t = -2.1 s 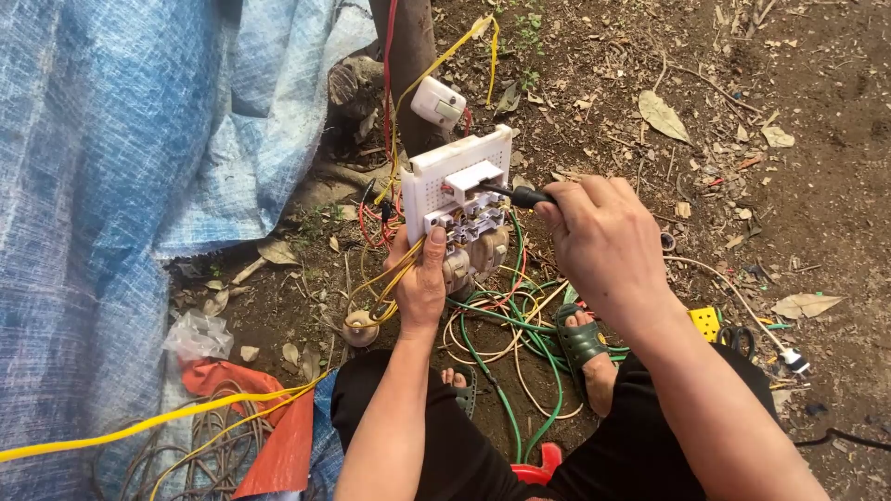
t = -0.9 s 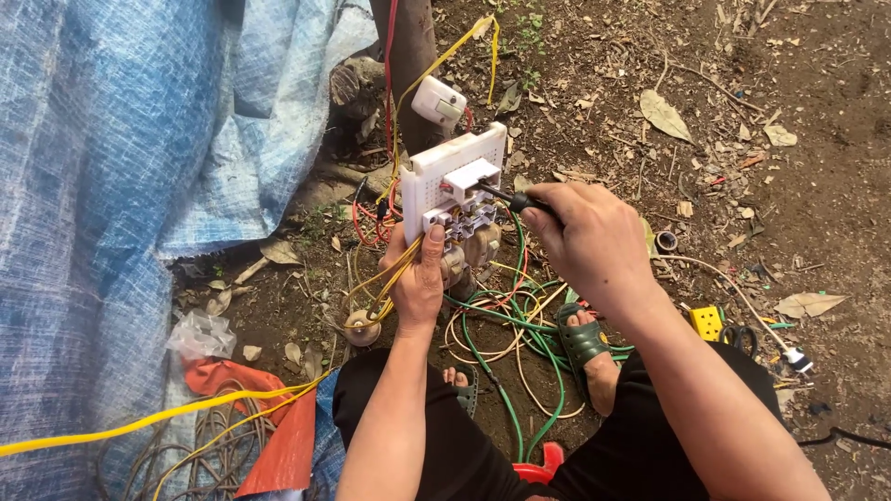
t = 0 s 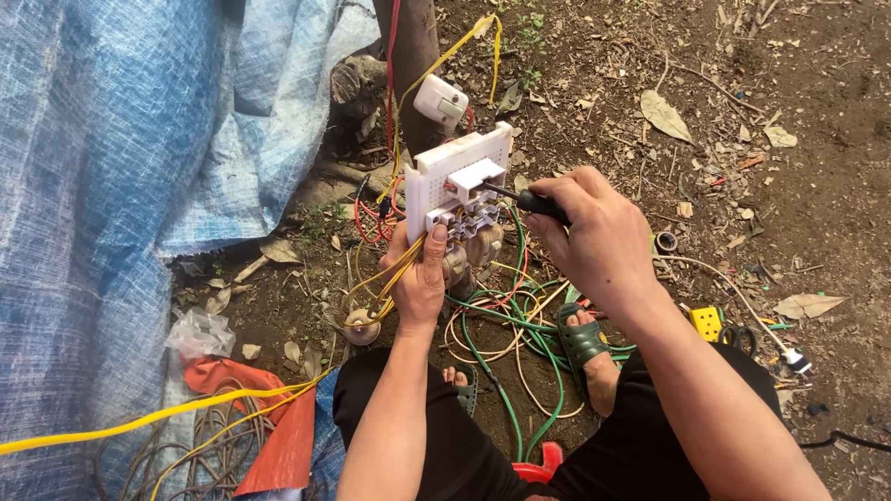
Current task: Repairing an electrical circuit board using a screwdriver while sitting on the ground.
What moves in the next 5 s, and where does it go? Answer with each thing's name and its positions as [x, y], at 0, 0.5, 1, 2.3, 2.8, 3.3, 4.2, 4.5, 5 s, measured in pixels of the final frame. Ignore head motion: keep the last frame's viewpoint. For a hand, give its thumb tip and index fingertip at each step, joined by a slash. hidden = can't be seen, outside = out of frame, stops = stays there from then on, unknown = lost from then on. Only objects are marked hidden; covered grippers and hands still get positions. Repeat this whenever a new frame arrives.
white electrical switchboard: [461, 205] [460, 205] [456, 202] [456, 201] [456, 201] [456, 201] [455, 202] [451, 197] [484, 200]
black-handled screwdriver: [529, 202] [529, 200] [525, 202] [524, 204] [525, 203] [525, 202] [524, 206] [537, 206] [552, 219]
left hand: [445, 220]/[439, 231] [444, 219]/[439, 232] [445, 217]/[435, 232] [444, 216]/[433, 234] [445, 218]/[434, 232] [445, 220]/[435, 230] [445, 218]/[434, 230] [442, 216]/[430, 228] [489, 250]/[454, 228]
right hand: [534, 219]/[534, 189] [535, 221]/[535, 189] [534, 204]/[532, 197] [520, 223]/[528, 191] [527, 220]/[528, 191] [528, 218]/[529, 191] [524, 221]/[519, 191] [512, 226]/[520, 195] [549, 182]/[532, 195]

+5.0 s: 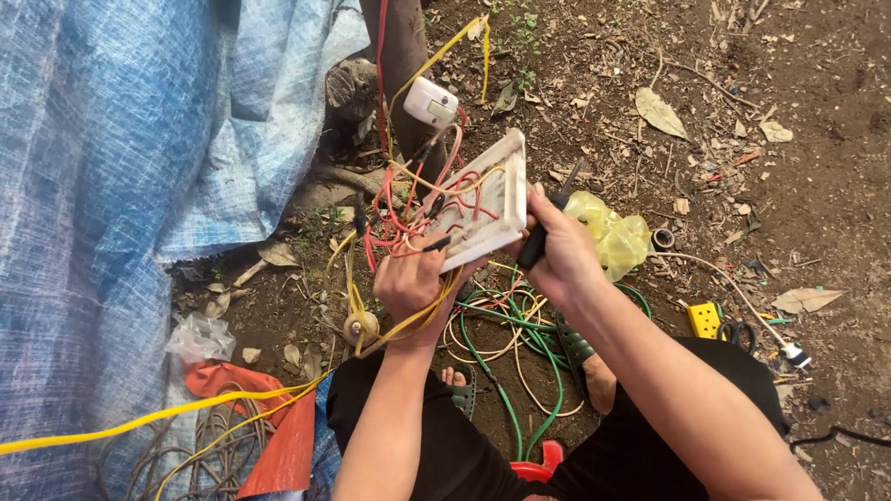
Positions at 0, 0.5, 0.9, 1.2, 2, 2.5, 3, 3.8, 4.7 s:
white electrical switchboard: [477, 206] [463, 206] [442, 218] [450, 220] [468, 226] [465, 224] stops
black-handled screwdriver: [546, 223] [546, 222] [530, 200] [559, 207] [542, 224] [530, 227] [518, 236] [520, 240] [511, 240]
left hand: [483, 256]/[448, 235] [466, 256]/[431, 244] [399, 230]/[418, 239] [421, 249]/[431, 233] [448, 254]/[450, 246] [438, 260]/[442, 243] stops
right hand: [541, 187]/[526, 200] [534, 192]/[513, 205] [530, 229]/[527, 174] [567, 228]/[561, 188] [559, 240]/[549, 211] [543, 243]/[537, 221] [537, 252]/[533, 234] [538, 262]/[536, 236] [530, 273]/[526, 235]

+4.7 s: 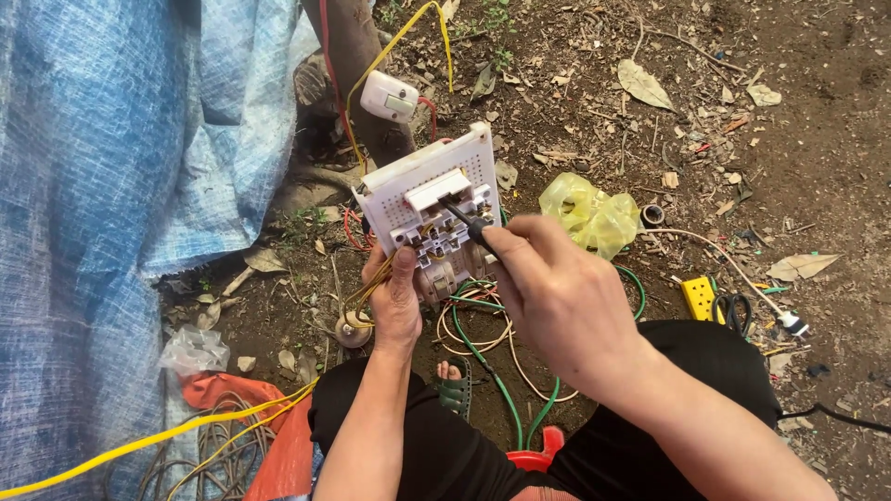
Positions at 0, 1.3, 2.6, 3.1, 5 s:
white electrical switchboard: [434, 212] [442, 218] [440, 218] [440, 218] [413, 208]
black-handled screwdriver: [482, 231] [486, 203] [483, 202] [482, 209] hidden
left hand: [407, 258]/[414, 232] [410, 246]/[420, 234] [411, 246]/[421, 231] [410, 244]/[422, 229] [374, 242]/[384, 215]
right hand: [505, 265]/[497, 226] [509, 233]/[504, 202] [517, 236]/[509, 212] [490, 238]/[521, 213] unknown

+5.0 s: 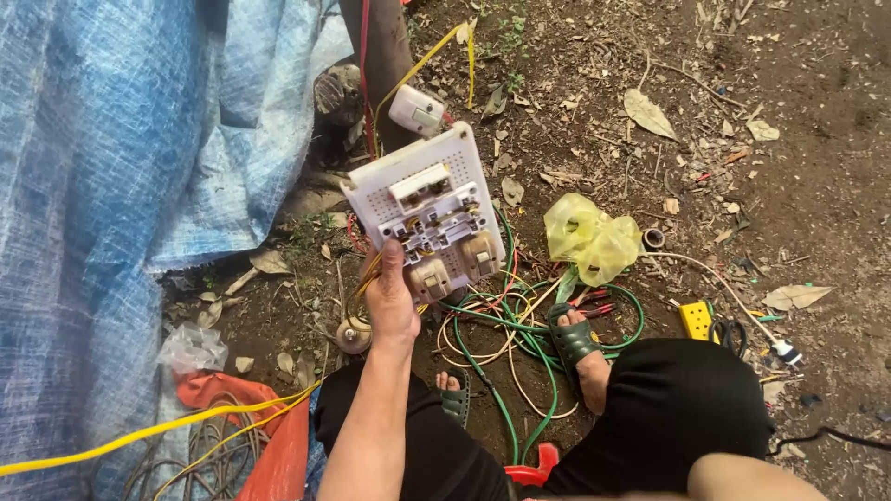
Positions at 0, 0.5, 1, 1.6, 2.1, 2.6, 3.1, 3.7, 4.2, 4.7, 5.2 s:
white electrical switchboard: [429, 213] [414, 202] [429, 206] [440, 212] [454, 210] [437, 204] [433, 201] [431, 201] [437, 196] stops
black-handled screwdriver: hidden hidden hidden [529, 208] [537, 204] [572, 202] [541, 204] [530, 212] [505, 245] [474, 260] [472, 261]
left hand: [391, 243]/[400, 219] [383, 236]/[395, 220] [419, 251]/[416, 236] [437, 263]/[418, 228] [454, 264]/[438, 214] [441, 256]/[419, 215] [429, 252]/[414, 216] [428, 253]/[407, 217] [424, 253]/[428, 236] [444, 262]/[416, 212] [445, 259]/[416, 210]

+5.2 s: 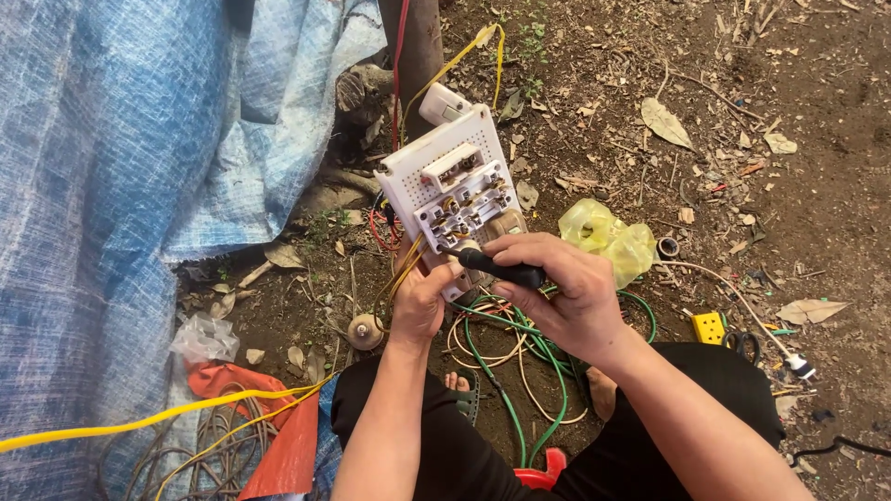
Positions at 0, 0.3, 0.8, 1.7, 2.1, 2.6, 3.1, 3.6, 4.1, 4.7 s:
white electrical switchboard: [458, 203] [459, 203] [457, 206] [468, 214] [460, 213] [445, 205] [440, 207] [446, 212] [446, 203] [446, 197]
black-handled screwdriver: [490, 266] [491, 265] [490, 265] [502, 257] [485, 261] [483, 271] [471, 268] [465, 261] [484, 250] [482, 250]
left hand: [459, 265]/[433, 215] [460, 264]/[432, 213] [463, 263]/[437, 219] [474, 270]/[454, 226] [465, 264]/[445, 224] [458, 258]/[428, 226] [448, 254]/[418, 225] [457, 261]/[432, 230] [466, 258]/[436, 222] [459, 257]/[432, 217]
right hand: [495, 279]/[496, 260] [489, 281]/[495, 259] [501, 281]/[495, 264] [510, 273]/[526, 241] [503, 275]/[508, 269] [507, 293]/[492, 260] [493, 288]/[475, 255] [499, 275]/[472, 248] [498, 263]/[508, 249] [498, 263]/[508, 246]

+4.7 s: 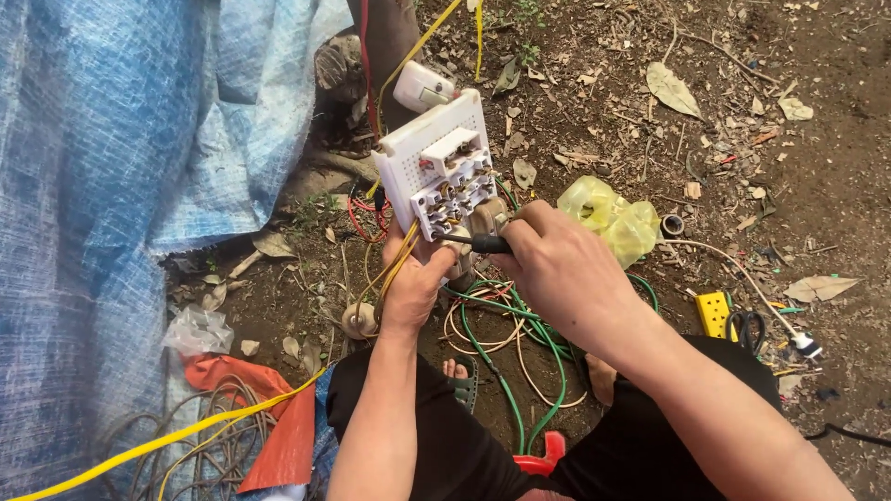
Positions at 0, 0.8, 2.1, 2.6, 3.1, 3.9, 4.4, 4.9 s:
white electrical switchboard: [445, 186] [479, 198] [496, 211] stops
black-handled screwdriver: [484, 244] [475, 247] [490, 239] [498, 225] [495, 236] [513, 230] [498, 238] [501, 231]
left hand: [460, 250]/[431, 207] [439, 225]/[459, 204] [452, 230]/[468, 215] stops
right hand: [502, 257]/[512, 239] [478, 267]/[481, 225] [496, 262]/[498, 238] [527, 241]/[502, 208] [525, 248]/[499, 229] [507, 245]/[519, 223] [499, 267]/[494, 234] [513, 250]/[502, 219]

